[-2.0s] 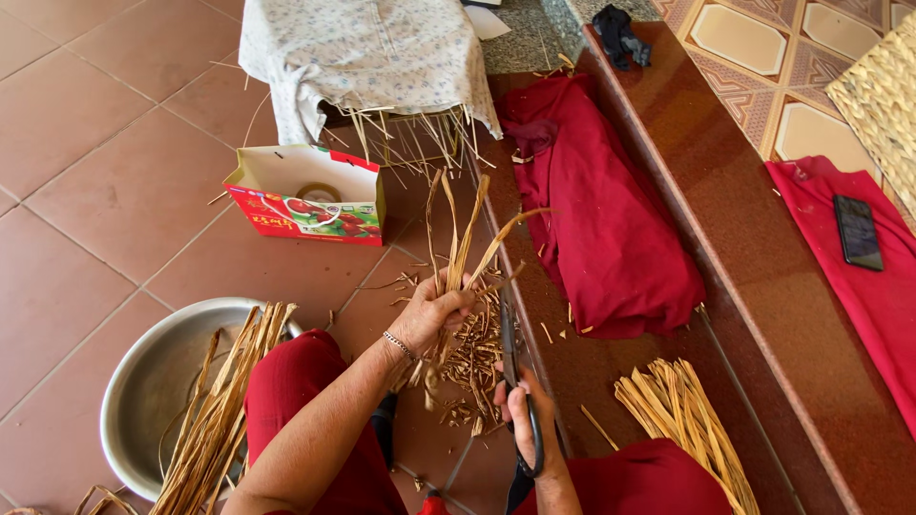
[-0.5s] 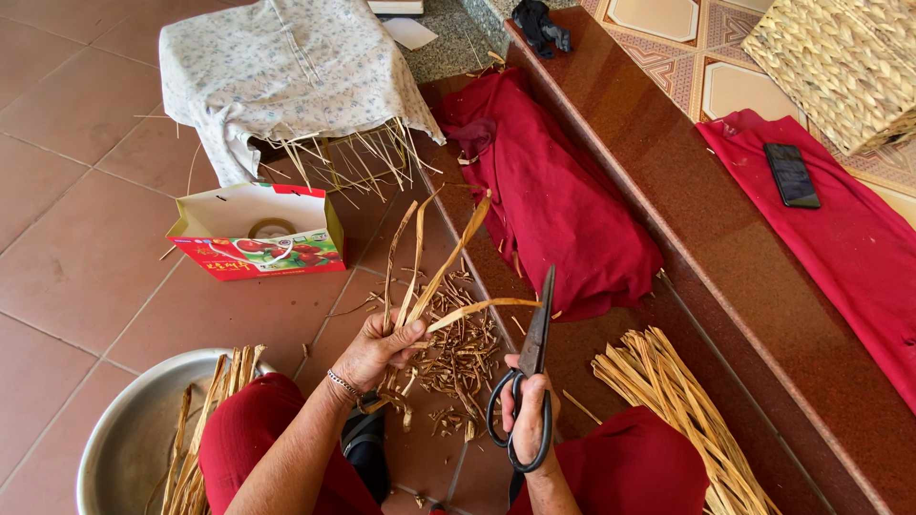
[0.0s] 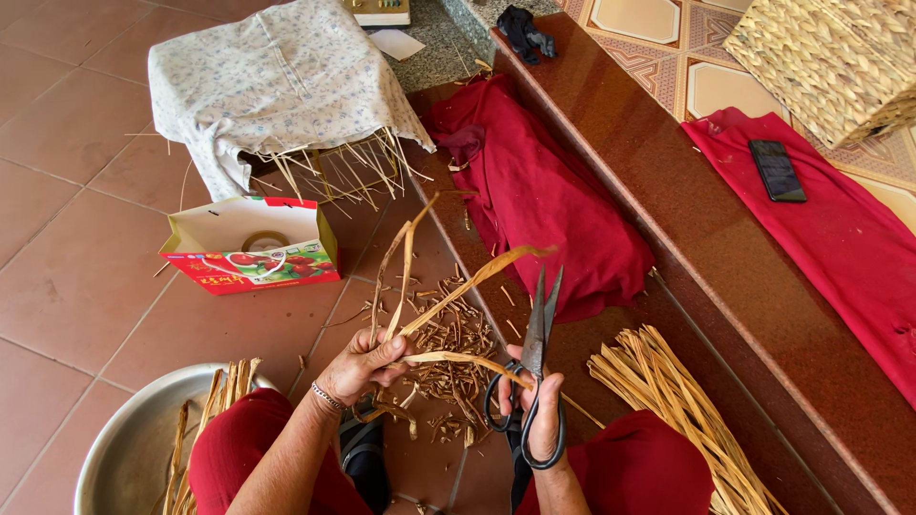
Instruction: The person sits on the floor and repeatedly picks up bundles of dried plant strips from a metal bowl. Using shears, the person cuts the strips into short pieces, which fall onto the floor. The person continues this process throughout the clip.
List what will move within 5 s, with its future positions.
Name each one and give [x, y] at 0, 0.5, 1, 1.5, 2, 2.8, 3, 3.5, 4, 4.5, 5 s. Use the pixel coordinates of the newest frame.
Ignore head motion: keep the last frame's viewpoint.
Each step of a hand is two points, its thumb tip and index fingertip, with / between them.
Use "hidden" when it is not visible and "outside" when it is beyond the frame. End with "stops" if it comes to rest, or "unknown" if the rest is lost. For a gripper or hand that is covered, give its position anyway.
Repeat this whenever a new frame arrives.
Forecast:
black metal shears: [532, 366] [529, 350] [556, 364] [513, 351] [527, 347] [490, 359] [490, 359] [523, 325] [504, 325] [512, 301] [517, 318]
thin bundle of dried plant strips: [392, 340] [377, 339] [388, 350] [397, 339] [409, 339] [437, 325] [437, 325] [366, 287] [320, 262] [332, 246] [368, 269]
left hand: [402, 337]/[410, 362] [388, 343]/[392, 368] [394, 361]/[392, 379] [404, 356]/[394, 375] [415, 357]/[410, 373] [430, 333]/[442, 344] [432, 329]/[445, 341] [395, 305]/[393, 290] [341, 272]/[355, 281] [351, 259]/[368, 266] [391, 273]/[402, 272]
right hand: [565, 375]/[512, 349] [567, 354]/[510, 328] [577, 375]/[543, 341] [548, 354]/[492, 336] [542, 344]/[506, 336] [497, 364]/[478, 347] [490, 361]/[475, 353] [499, 332]/[528, 322] [490, 332]/[509, 298] [507, 308]/[519, 281] [382, 347]/[379, 297]

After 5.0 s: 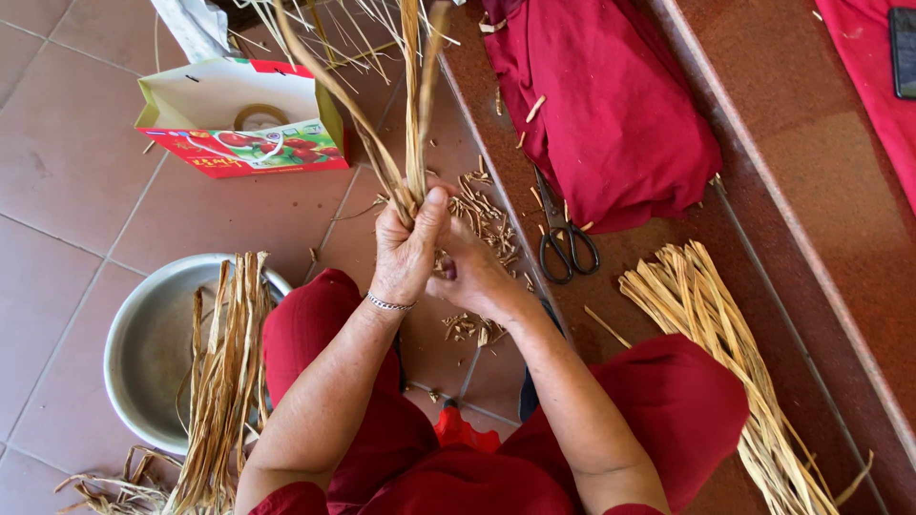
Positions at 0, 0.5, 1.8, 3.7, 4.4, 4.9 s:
thin bundle of dried plant strips: [409, 193] [735, 254] outside hidden hidden hidden
left hand: [437, 199]/[449, 197] [521, 238]/[509, 170] [555, 246]/[561, 231] [241, 307]/[179, 301] [205, 321]/[190, 315] [199, 319]/[187, 314]
right hand: [422, 276]/[418, 221] [708, 242]/[713, 237] [794, 481]/[737, 475] [421, 443]/[403, 438] [499, 206]/[494, 197] [493, 224]/[489, 211]

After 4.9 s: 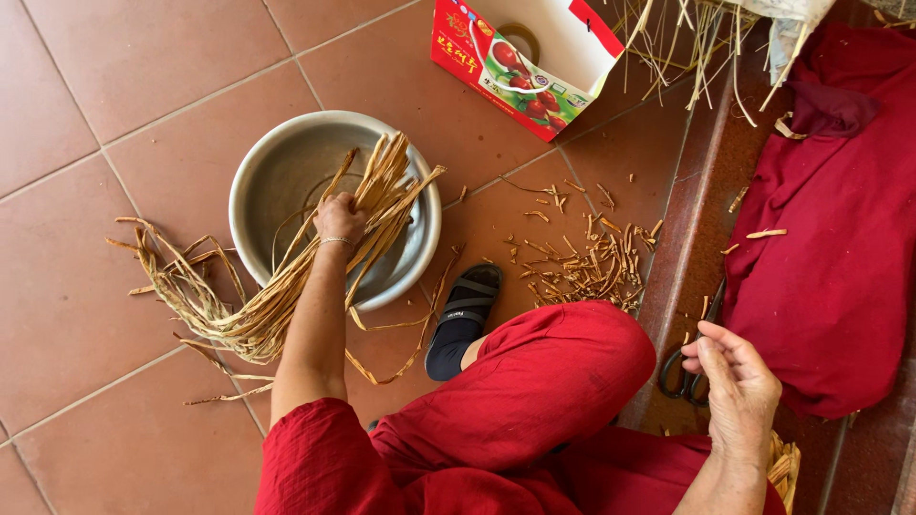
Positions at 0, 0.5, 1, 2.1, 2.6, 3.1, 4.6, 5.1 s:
thick bundle of dried plant strips: [341, 215] [311, 163] [314, 199] [280, 290] [49, 179] hidden [715, 396] [706, 395]
left hand: [370, 200]/[363, 188] [329, 175]/[320, 172] [329, 207]/[312, 205] [309, 290]/[295, 285] [32, 212]/[10, 213] unknown
right hand: [703, 342]/[704, 326] [688, 337]/[690, 321] [670, 333]/[672, 319] [657, 344]/[665, 325] [659, 346]/[667, 329] [653, 354]/[661, 334] [698, 396]/[687, 381] [690, 403]/[677, 378]

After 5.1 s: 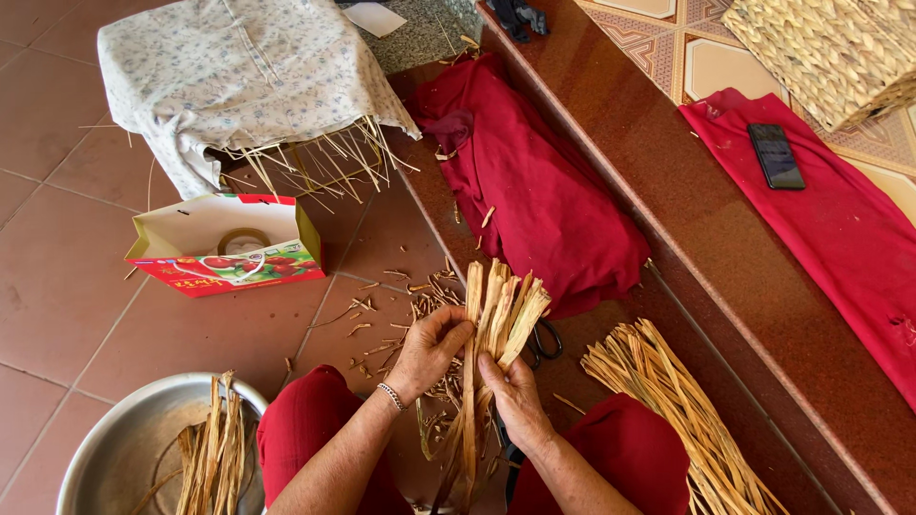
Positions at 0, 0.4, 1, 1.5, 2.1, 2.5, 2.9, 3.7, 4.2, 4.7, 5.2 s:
black metal shears: [541, 338] [541, 338] [541, 338] [523, 314] [534, 323] [502, 388] [501, 374] [488, 364] [492, 377] [495, 377] [486, 379]
thick bundle of dried plant strips: [490, 340] [483, 344] [435, 321] [395, 317] [379, 328] [351, 325] [338, 336] [337, 332] [383, 321] [406, 323] [405, 332]
left hand: [468, 326]/[473, 324] [482, 343]/[480, 316] [458, 328]/[468, 329] [419, 320]/[424, 320] [400, 317]/[407, 320] [378, 318]/[384, 318] [364, 324]/[370, 326] [362, 318]/[370, 323] [413, 322]/[407, 303] [436, 327]/[433, 318] [430, 340]/[431, 328]
right hand: [484, 356]/[472, 346] [479, 361]/[464, 359] [479, 344]/[480, 335] [529, 350]/[535, 320] [504, 318]/[522, 305] [477, 364]/[480, 370] [477, 344]/[482, 369] [464, 348]/[472, 375] [478, 385]/[465, 377] [491, 400]/[470, 385] [502, 401]/[459, 378]

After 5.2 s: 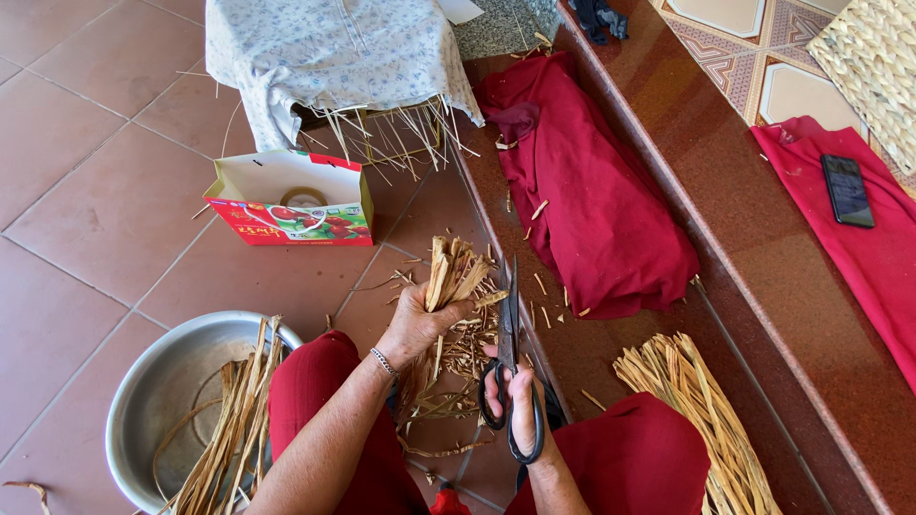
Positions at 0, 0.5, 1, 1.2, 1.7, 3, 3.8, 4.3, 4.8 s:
thick bundle of dried plant strips: [445, 296] [453, 300] [444, 293] [452, 303] [466, 316] stops
left hand: [467, 308]/[469, 297] [473, 316]/[474, 310] [466, 301]/[466, 291] [473, 310]/[470, 309] [487, 332]/[483, 335] [483, 322]/[483, 318] [481, 310]/[488, 318] [483, 317]/[486, 308] [482, 319]/[483, 309]

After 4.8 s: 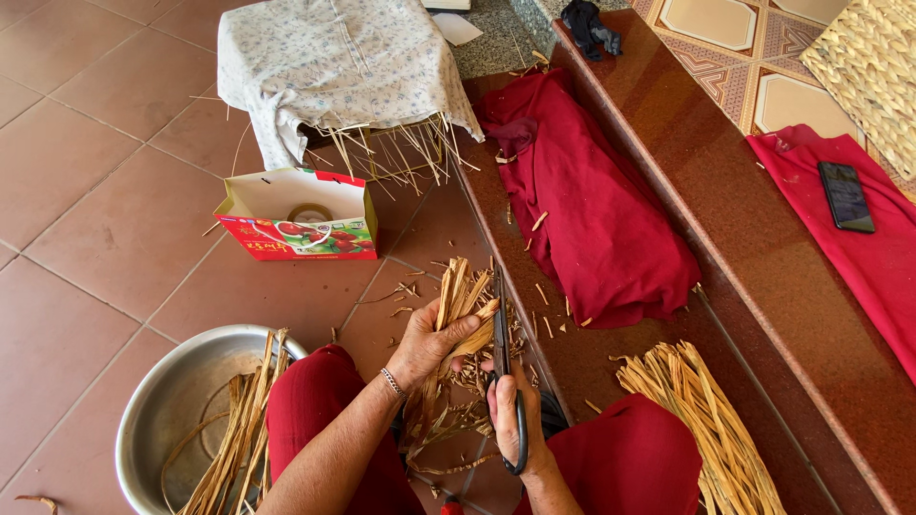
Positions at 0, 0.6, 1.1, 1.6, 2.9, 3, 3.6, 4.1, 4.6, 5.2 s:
left hand: [474, 319]/[476, 310] [468, 312]/[476, 309] [474, 323]/[479, 314] [472, 326]/[478, 322] [480, 337]/[484, 336] [480, 338]/[485, 337] [467, 311]/[485, 331] [468, 314]/[473, 311] [480, 327]/[477, 310] [492, 336]/[494, 332]
right hand: [510, 376]/[486, 368] [508, 380]/[477, 364] [511, 380]/[488, 359] [510, 376]/[490, 360] [513, 388]/[488, 387] [513, 389]/[486, 376] [509, 385]/[480, 374] [512, 391]/[483, 358] [512, 383]/[487, 367] [522, 386]/[487, 377]

